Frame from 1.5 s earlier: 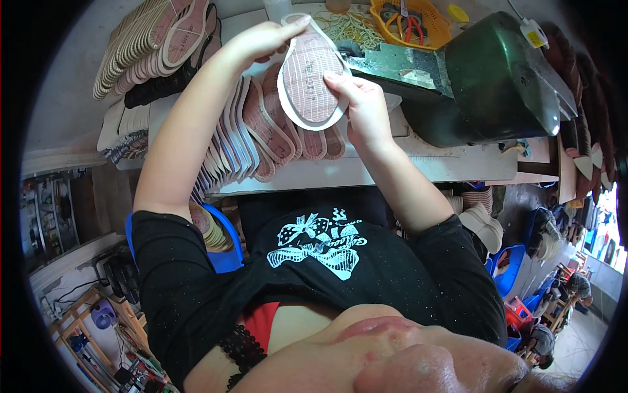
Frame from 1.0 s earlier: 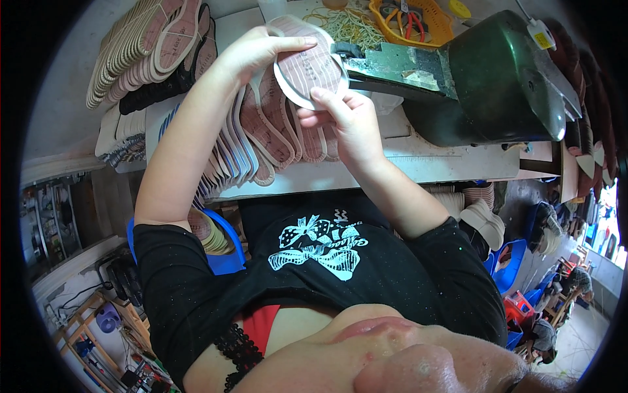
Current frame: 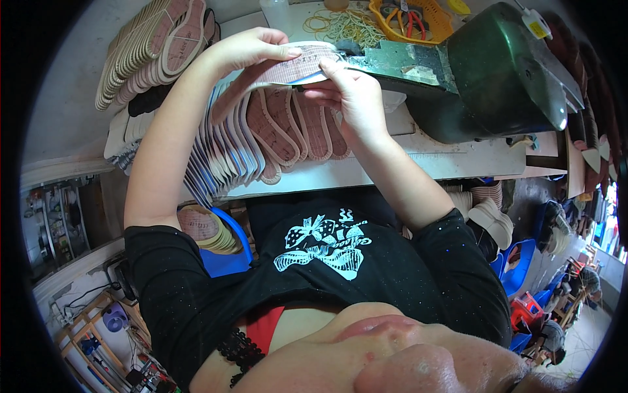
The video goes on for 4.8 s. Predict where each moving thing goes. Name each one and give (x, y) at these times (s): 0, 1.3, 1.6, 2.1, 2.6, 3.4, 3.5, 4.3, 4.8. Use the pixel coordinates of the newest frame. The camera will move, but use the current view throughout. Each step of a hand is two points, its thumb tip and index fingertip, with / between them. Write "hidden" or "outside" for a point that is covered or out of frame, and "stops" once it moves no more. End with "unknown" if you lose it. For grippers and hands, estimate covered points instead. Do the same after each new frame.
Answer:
pink insole with white edging: (275, 72) (321, 76) (269, 93) (238, 122) stops
pink insole with white edging: hidden hidden hidden (244, 118) (252, 128) (272, 133) (281, 136) (306, 140) (300, 157)
left hand: (300, 55)/(288, 59) (315, 38)/(299, 60) (248, 27)/(267, 42) (266, 159)/(257, 156) (282, 162)/(277, 162) (223, 121)/(237, 105) (227, 120)/(252, 105) (292, 140)/(297, 125) (290, 157)/(293, 105)
right hand: (327, 62)/(312, 70) (338, 104)/(328, 114) (291, 128)/(287, 130) (284, 177)/(286, 170) (275, 169)/(269, 149) (327, 176)/(310, 181) (338, 191)/(320, 203) (302, 163)/(298, 138) (299, 190)/(288, 166)

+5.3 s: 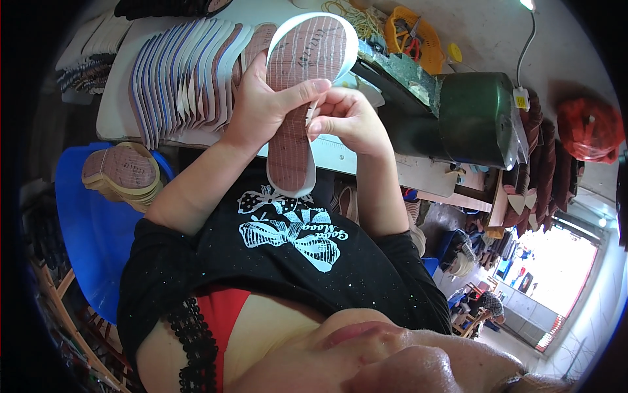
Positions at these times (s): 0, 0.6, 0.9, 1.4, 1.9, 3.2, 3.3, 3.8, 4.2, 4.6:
pink insole with white edging: (297, 103) (308, 72) (336, 67) (342, 45) (328, 34) (322, 90) (323, 84) (324, 54) (331, 50) (325, 29)
left hand: (323, 86)/(304, 52) (310, 24)/(307, 17) (345, 26)/(339, 24) (351, 7)/(330, 11) (346, 36)/(336, 31) (357, 36)/(321, 50) (361, 31)/(319, 40) (350, 32)/(333, 28) (354, 34)/(335, 33) (346, 32)/(341, 22)
right hand: (310, 125)/(308, 117) (325, 112)/(314, 116) (356, 96)/(340, 101) (352, 74)/(330, 72) (359, 47)/(334, 44) (350, 85)/(335, 89) (342, 111)/(329, 115) (358, 57)/(343, 53) (323, 79)/(310, 75) (354, 48)/(333, 45)

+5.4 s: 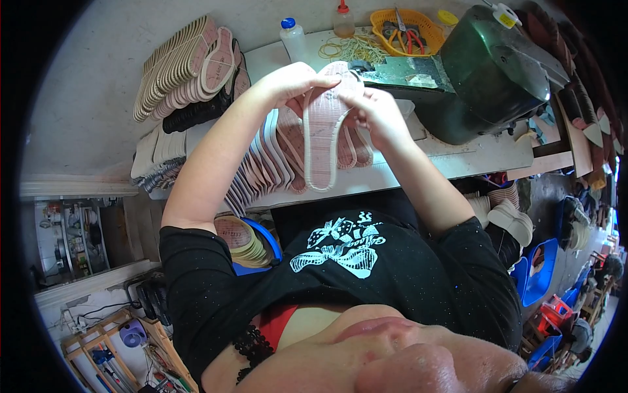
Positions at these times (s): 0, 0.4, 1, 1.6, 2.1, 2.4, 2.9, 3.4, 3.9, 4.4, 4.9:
pink insole with white edging: (324, 120) (344, 108) (333, 82) (315, 133) stops
pink insole with white edging: hidden hidden hidden (281, 149) (289, 138) (297, 136) (282, 127) (316, 141) (330, 161) (319, 153) (316, 132)
left hand: (340, 80)/(327, 95) (338, 86)/(318, 96) (315, 51)/(306, 71) (269, 134)/(268, 136) (269, 130)/(285, 152) (268, 127)/(285, 113) (245, 121)/(239, 106) (286, 111)/(292, 98) (316, 125)/(328, 111) (328, 128)/(319, 101) (323, 115)/(290, 100)
right hand: (340, 97)/(336, 103) (345, 97)/(338, 102) (342, 101)/(343, 119) (291, 178)/(299, 187) (319, 149)/(321, 149) (338, 156)/(334, 153) (362, 119)/(348, 115) (338, 148)/(334, 120) (340, 144)/(332, 137) (336, 157)/(335, 151) (328, 148)/(333, 153)

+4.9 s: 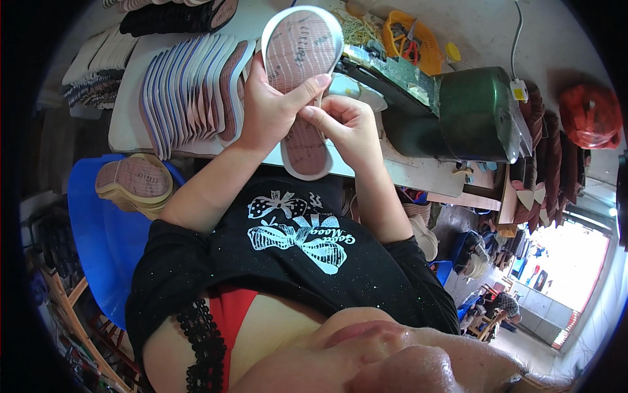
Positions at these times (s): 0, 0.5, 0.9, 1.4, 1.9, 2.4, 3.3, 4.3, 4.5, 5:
pink insole with white edging: (302, 90) (321, 78) (340, 65) (339, 49) (340, 48) (330, 43) (306, 43) (300, 123) (291, 128) (293, 128)
left hand: (326, 78)/(293, 44) (333, 41)/(320, 33) (350, 32)/(331, 24) (350, 15)/(330, 17) (344, 41)/(352, 27) (347, 42)/(335, 38) (336, 43)/(319, 46) (310, 113)/(328, 98) (306, 115)/(324, 98) (308, 116)/(322, 103)
right hand: (307, 113)/(306, 120) (332, 91)/(324, 96) (353, 88)/(342, 91) (347, 71)/(332, 68) (353, 60)/(336, 55) (357, 56)/(334, 56) (364, 53)/(339, 51) (350, 114)/(348, 105) (344, 120)/(348, 110) (348, 123)/(341, 104)

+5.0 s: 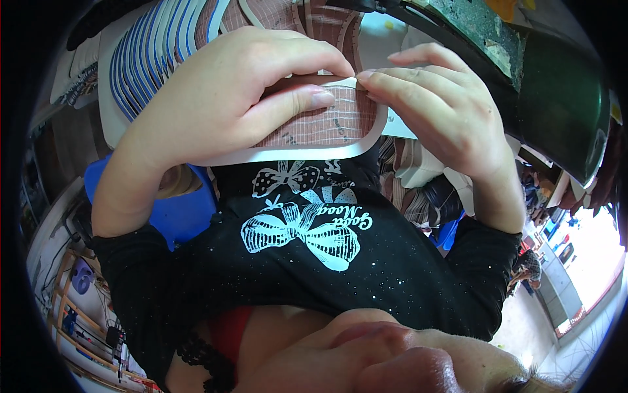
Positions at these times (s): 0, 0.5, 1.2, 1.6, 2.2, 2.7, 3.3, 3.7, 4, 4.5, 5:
pink insole with white edging: (294, 120) (291, 87) outside outside outside (347, 90) (364, 30) (366, 2) outside outside outside
left hand: (316, 100)/(340, 72) (328, 78)/(361, 43) outside outside outside outside/(344, 15) outside outside outside outside outside
right hand: (387, 99)/(373, 75) (375, 84)/(348, 68) outside outside outside outside (391, 28)/(377, 18) (385, 2)/(353, 2) outside outside outside

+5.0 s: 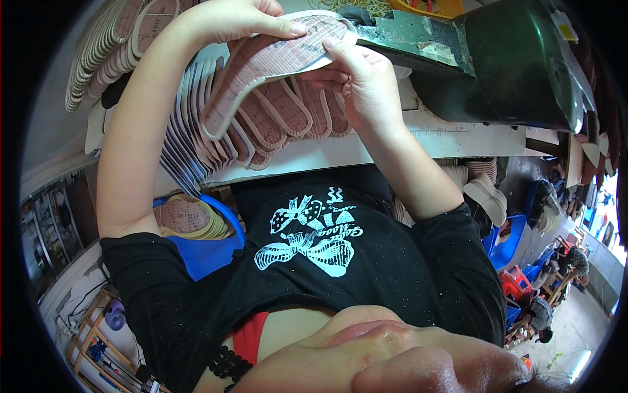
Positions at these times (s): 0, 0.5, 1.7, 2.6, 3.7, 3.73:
pink insole with white edging: (265, 59) (333, 89) (252, 90) (220, 78) stops
pink insole with white edging: hidden hidden (220, 122) (249, 146) (314, 119) (315, 116)
left hand: (298, 34)/(271, 42) (336, 53)/(293, 82) (207, 10)/(221, 33) (241, 126)/(233, 132) (275, 57)/(300, 38) (281, 60)/(302, 40)
right hand: (332, 40)/(312, 46) (325, 70)/(323, 54) (282, 108)/(281, 117) (257, 186)/(254, 129) (342, 99)/(308, 78) (337, 102)/(304, 77)

